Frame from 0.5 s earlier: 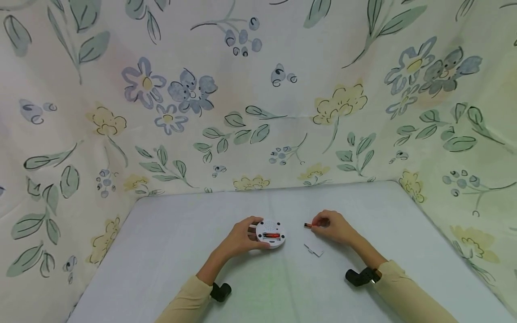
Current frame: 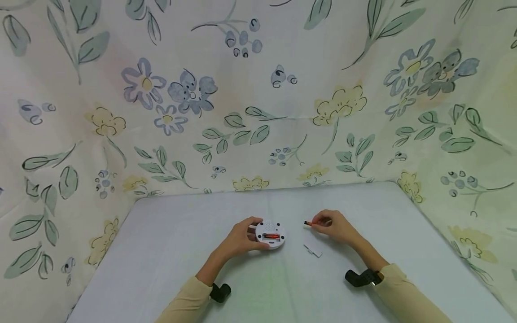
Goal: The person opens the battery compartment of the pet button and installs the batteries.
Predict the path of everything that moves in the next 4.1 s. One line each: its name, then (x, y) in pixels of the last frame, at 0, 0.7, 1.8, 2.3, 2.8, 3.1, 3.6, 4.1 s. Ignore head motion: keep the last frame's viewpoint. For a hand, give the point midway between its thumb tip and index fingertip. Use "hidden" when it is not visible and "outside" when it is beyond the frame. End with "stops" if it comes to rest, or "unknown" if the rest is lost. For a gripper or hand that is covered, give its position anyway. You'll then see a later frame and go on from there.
red and black battery: (312, 223) (301, 224) (286, 221) (284, 219) (285, 221) (282, 222) (277, 223) (272, 228)
right hand: (313, 228) (302, 228) (288, 222) (285, 219) (285, 217) (283, 219) (275, 221) (270, 226)

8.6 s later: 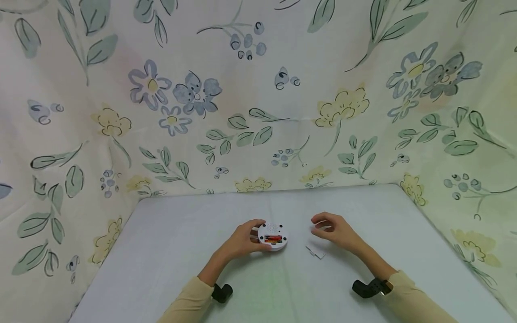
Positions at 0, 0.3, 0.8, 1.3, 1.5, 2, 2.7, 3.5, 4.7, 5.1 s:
white battery cover: (316, 250) (316, 250) (316, 250) (317, 249) (318, 248) (317, 244) (302, 233) (278, 233) (272, 237) (273, 237)
right hand: (312, 228) (315, 233) (315, 245) (315, 253) (317, 253) (317, 247) (303, 235) (278, 236) (273, 243) (273, 241)

